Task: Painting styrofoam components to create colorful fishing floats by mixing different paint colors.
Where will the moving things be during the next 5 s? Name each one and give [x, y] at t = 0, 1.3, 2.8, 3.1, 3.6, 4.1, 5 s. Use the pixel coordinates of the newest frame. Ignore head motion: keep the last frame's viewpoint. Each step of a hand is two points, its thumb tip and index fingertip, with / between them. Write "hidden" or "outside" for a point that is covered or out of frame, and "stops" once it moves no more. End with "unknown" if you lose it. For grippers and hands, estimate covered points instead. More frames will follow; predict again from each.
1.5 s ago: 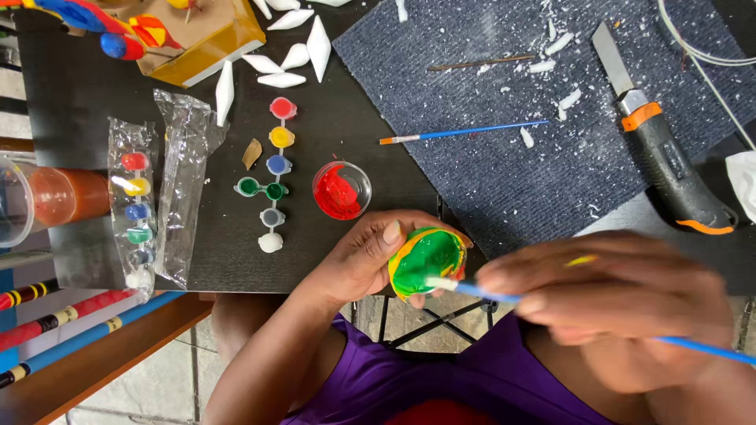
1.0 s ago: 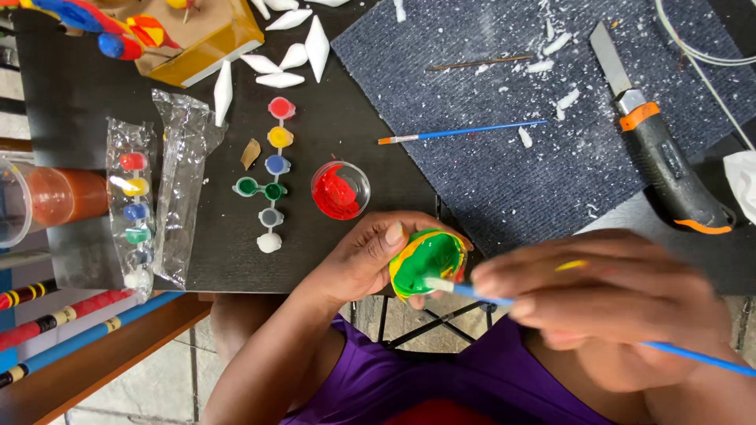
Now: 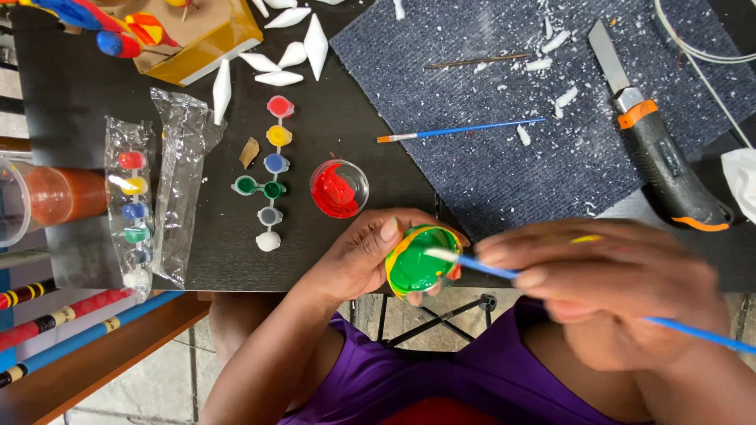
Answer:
small cup of green paint with yellow rim: [423, 261] [420, 255] [423, 259] [421, 258] [422, 256] [424, 257] [433, 243]
long blue paintbrush with wide green-stained tip: [594, 302] [587, 337] [595, 335] [597, 307] [598, 300] [595, 298] [593, 310]
left hand: [398, 226]/[460, 243] [393, 225]/[458, 232] [398, 224]/[460, 236] [395, 226]/[458, 234] [395, 223]/[458, 231] [398, 226]/[458, 234] [402, 220]/[461, 207]
right hand: [556, 306]/[532, 291] [548, 353]/[513, 309] [558, 345]/[537, 309] [591, 333]/[540, 297] [555, 316]/[539, 294] [568, 284]/[550, 275] [571, 298]/[552, 280]

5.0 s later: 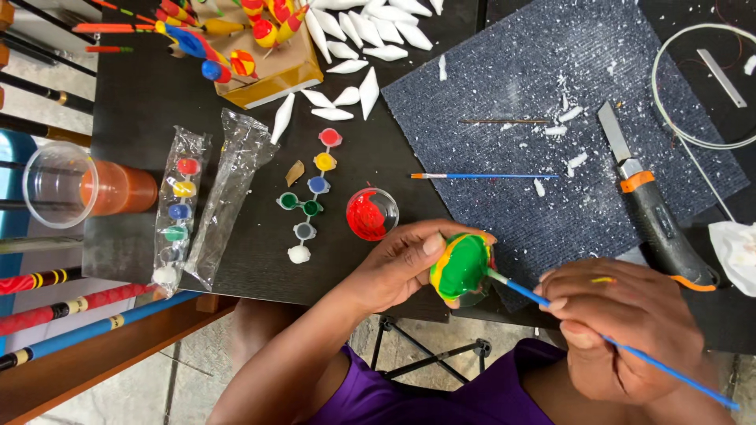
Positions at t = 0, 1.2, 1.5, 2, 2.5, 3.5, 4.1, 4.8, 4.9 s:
small cup of green paint with yellow rim: [462, 268] [474, 267] [475, 265] [480, 262] [474, 260] [468, 271] stops
long blue paintbrush with wide green-stained tip: [605, 338] [628, 324] [631, 320] [631, 315] [653, 329] [616, 350] [606, 344] [616, 341] [635, 338]
left hand: [440, 243]/[487, 240] [446, 253]/[489, 230] [445, 254]/[493, 228] [448, 252]/[498, 225] [445, 247]/[495, 226] [448, 233]/[504, 257] [450, 229]/[505, 257] stops
right hand: [587, 324]/[567, 310] [603, 310]/[580, 289] [598, 297]/[572, 283] [603, 300]/[579, 286] [598, 302]/[571, 289] [566, 346]/[537, 318] [574, 336]/[541, 320] [578, 321]/[546, 314] [578, 320]/[544, 312]

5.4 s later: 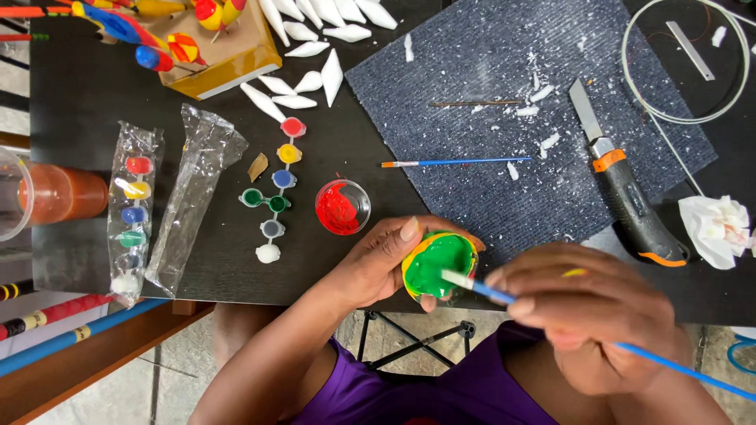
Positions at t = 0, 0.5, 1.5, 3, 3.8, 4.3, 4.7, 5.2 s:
small cup of green paint with yellow rim: [439, 267] [439, 272] [430, 263] [430, 265] [433, 262] [435, 260] [436, 261] [427, 251]
long blue paintbrush with wide green-stained tip: [600, 338] [585, 331] [608, 338] [589, 355] [558, 357] [568, 348] [568, 351] [583, 327]
left hand: [418, 225]/[475, 246] [422, 227]/[471, 258] [413, 217]/[462, 249] [417, 219]/[463, 252] [420, 216]/[463, 249] [418, 220]/[469, 243] [421, 221]/[468, 244] [405, 205]/[463, 234]
right hand: [546, 340]/[510, 314] [544, 333]/[504, 313] [563, 335]/[530, 301] [562, 341]/[521, 302] [524, 343]/[510, 314] [539, 340]/[519, 305] [534, 334]/[514, 309] [581, 336]/[548, 313]

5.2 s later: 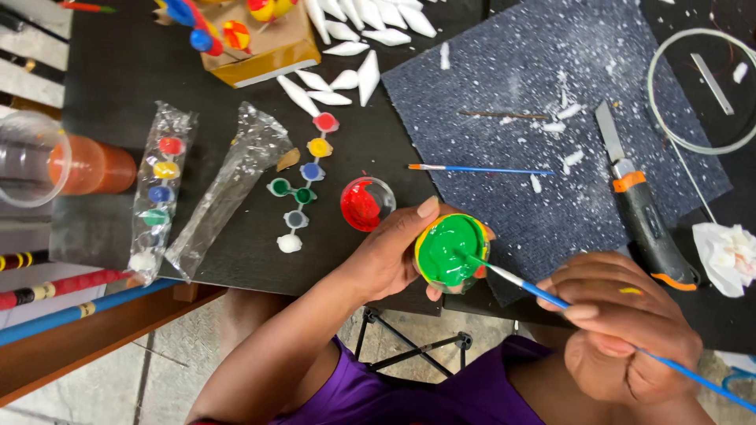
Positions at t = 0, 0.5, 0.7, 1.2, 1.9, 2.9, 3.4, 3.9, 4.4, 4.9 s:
small cup of green paint with yellow rim: [452, 250] [438, 237] [436, 237] [431, 234] [431, 232] [431, 232] [430, 234] [426, 229] [471, 234] [486, 241]
long blue paintbrush with wide green-stained tip: [608, 333] [567, 327] [560, 327] [556, 334] [564, 337] [599, 313] [590, 323] [614, 319] [588, 224] [547, 220]
left hand: [437, 204]/[487, 237] [406, 187]/[474, 221] [402, 186]/[472, 220] [397, 179]/[465, 211] [397, 179]/[465, 215] [393, 180]/[463, 208] [392, 180]/[465, 210] [387, 177]/[460, 204] [431, 204]/[483, 193] [451, 218]/[484, 190]
right hand: [608, 341]/[571, 319] [575, 342]/[552, 310] [572, 348]/[550, 314] [557, 345]/[530, 312] [580, 346]/[546, 317] [622, 324]/[616, 297] [590, 317]/[566, 294] [641, 330]/[618, 302] [499, 296]/[558, 234] [468, 272]/[516, 208]

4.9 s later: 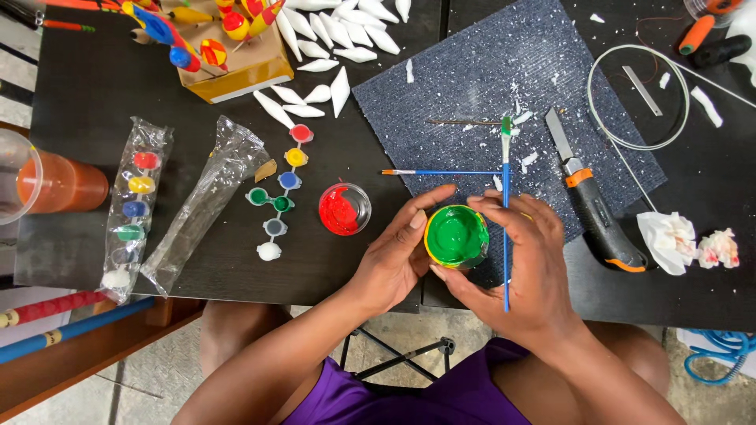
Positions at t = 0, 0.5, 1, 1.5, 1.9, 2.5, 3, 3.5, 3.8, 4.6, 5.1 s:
small cup of green paint with yellow rim: [456, 237] [495, 206] [467, 210] stops
long blue paintbrush with wide green-stained tip: [507, 213] [548, 184] [517, 190] [546, 234] [548, 227] [532, 209] [526, 213] [520, 209] [530, 212] stops
small blue paintbrush with orange bristles: [449, 172] [449, 172] [449, 172] [449, 172] [449, 172] [449, 172] [449, 172] [449, 172] [449, 172] [447, 171] [456, 159]
strip of six paint pots with open green lid: [286, 192] [286, 192] [286, 192] [286, 192] [286, 192] [286, 192] [286, 192] [286, 192] [286, 192] [286, 192] [263, 185]
left hand: [422, 216]/[451, 190] [402, 238]/[423, 210] [378, 251]/[361, 198] [346, 232]/[321, 181] [346, 231]/[331, 184] [357, 223]/[354, 186] [347, 224]/[342, 187] [335, 229]/[319, 173] [280, 224]/[252, 168] [301, 238]/[261, 225] [266, 227]/[248, 212]
right hand: [441, 267]/[479, 203] [477, 234]/[519, 180] [456, 246]/[495, 183] [555, 243]/[543, 229] [585, 247]/[554, 223] [558, 216]/[538, 206] [535, 225]/[528, 202] [527, 225]/[523, 199] [542, 201]/[539, 187] [457, 168]/[459, 154] [464, 161]/[466, 163]

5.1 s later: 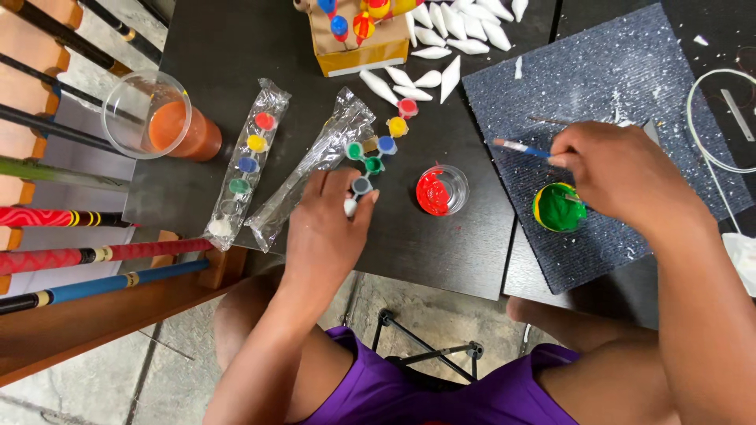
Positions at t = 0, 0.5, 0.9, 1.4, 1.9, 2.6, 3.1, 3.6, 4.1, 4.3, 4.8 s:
small blue paintbrush with orange bristles: [553, 157] [677, 219] [703, 244] [659, 222] [549, 236] [493, 249] [484, 250] [494, 251] [494, 266] [495, 269] [488, 266]
strip of six paint pots with open green lid: [380, 156] [494, 173] [594, 225] [574, 214] [497, 243] [397, 261] [397, 270] [429, 256] [462, 234] [461, 240] [461, 243]
left hand: [369, 197]/[356, 180] [440, 221]/[434, 191] [527, 258]/[536, 224] [534, 239]/[536, 185] [495, 268]/[492, 241] [409, 273]/[402, 257] [401, 316]/[350, 288] [421, 270]/[426, 254] [431, 257]/[439, 238] [430, 251]/[443, 240] [429, 256]/[447, 234]
right hand: [562, 160]/[560, 163] [590, 231]/[580, 205] [602, 241]/[591, 201] [597, 219]/[586, 209] [488, 246]/[497, 230] [424, 265]/[431, 237] [436, 257]/[430, 237] [428, 269]/[439, 245] [434, 253]/[442, 258] [433, 256]/[437, 257] [435, 257]/[438, 246]

